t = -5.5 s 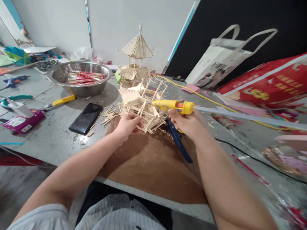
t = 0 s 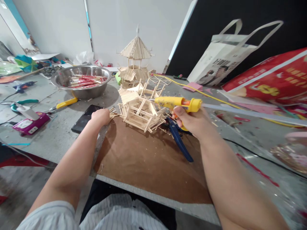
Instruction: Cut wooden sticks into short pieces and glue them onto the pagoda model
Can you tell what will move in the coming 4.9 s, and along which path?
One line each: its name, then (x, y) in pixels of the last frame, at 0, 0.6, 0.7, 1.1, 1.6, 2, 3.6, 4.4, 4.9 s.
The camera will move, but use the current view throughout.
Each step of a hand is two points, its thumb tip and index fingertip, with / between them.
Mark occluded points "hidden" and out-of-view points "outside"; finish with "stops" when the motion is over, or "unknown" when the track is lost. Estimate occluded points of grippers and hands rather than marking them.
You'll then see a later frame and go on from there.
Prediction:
yellow hot glue gun: hidden hidden (177, 104) (170, 106) (168, 107) (168, 107) (167, 112) (167, 112) (170, 112)
short wooden stick: hidden hidden hidden hidden (143, 127) (142, 126) (143, 121) stops
left hand: (109, 120)/(108, 118) (110, 117)/(108, 115) (111, 110)/(109, 109) (139, 120)/(139, 117) (144, 132)/(147, 131) (145, 128)/(144, 132) (143, 127)/(138, 133) (142, 126)/(137, 132) (141, 126)/(136, 132)

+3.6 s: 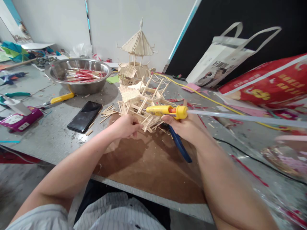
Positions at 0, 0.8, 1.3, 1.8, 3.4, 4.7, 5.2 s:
yellow hot glue gun: (169, 112) (170, 112) (172, 112) (170, 112) hidden (172, 106) (173, 105)
short wooden stick: (144, 120) (145, 118) (145, 119) (145, 119) (143, 108) (144, 105) (144, 105)
left hand: (144, 127)/(138, 132) (142, 125)/(137, 131) (142, 125)/(136, 131) (142, 126)/(137, 132) (145, 116)/(141, 119) (146, 113)/(142, 116) (145, 113)/(142, 116)
right hand: (162, 116)/(162, 110) (162, 116)/(159, 110) (164, 118)/(172, 127) (161, 117)/(162, 114) unknown

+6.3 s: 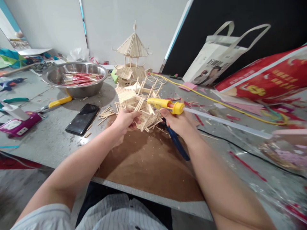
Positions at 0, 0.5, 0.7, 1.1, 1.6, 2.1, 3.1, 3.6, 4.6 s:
left hand: (141, 114)/(138, 117) (141, 113)/(139, 116) (141, 113)/(139, 116) (141, 113)/(138, 116) (140, 114)/(138, 116) (140, 112)/(138, 116) (107, 117)/(106, 116) (105, 117)/(106, 116) (128, 113)/(130, 111)

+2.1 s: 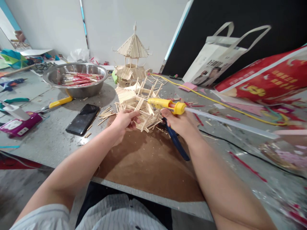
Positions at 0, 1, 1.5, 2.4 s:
left hand: (140, 112)/(138, 116) (107, 118)/(106, 116) (105, 117)/(106, 116) (128, 113)/(130, 111)

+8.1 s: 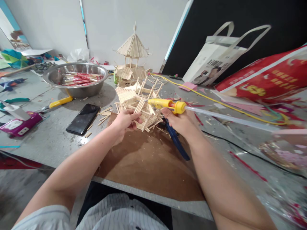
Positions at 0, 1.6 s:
left hand: (142, 113)/(139, 116) (106, 118)/(104, 116)

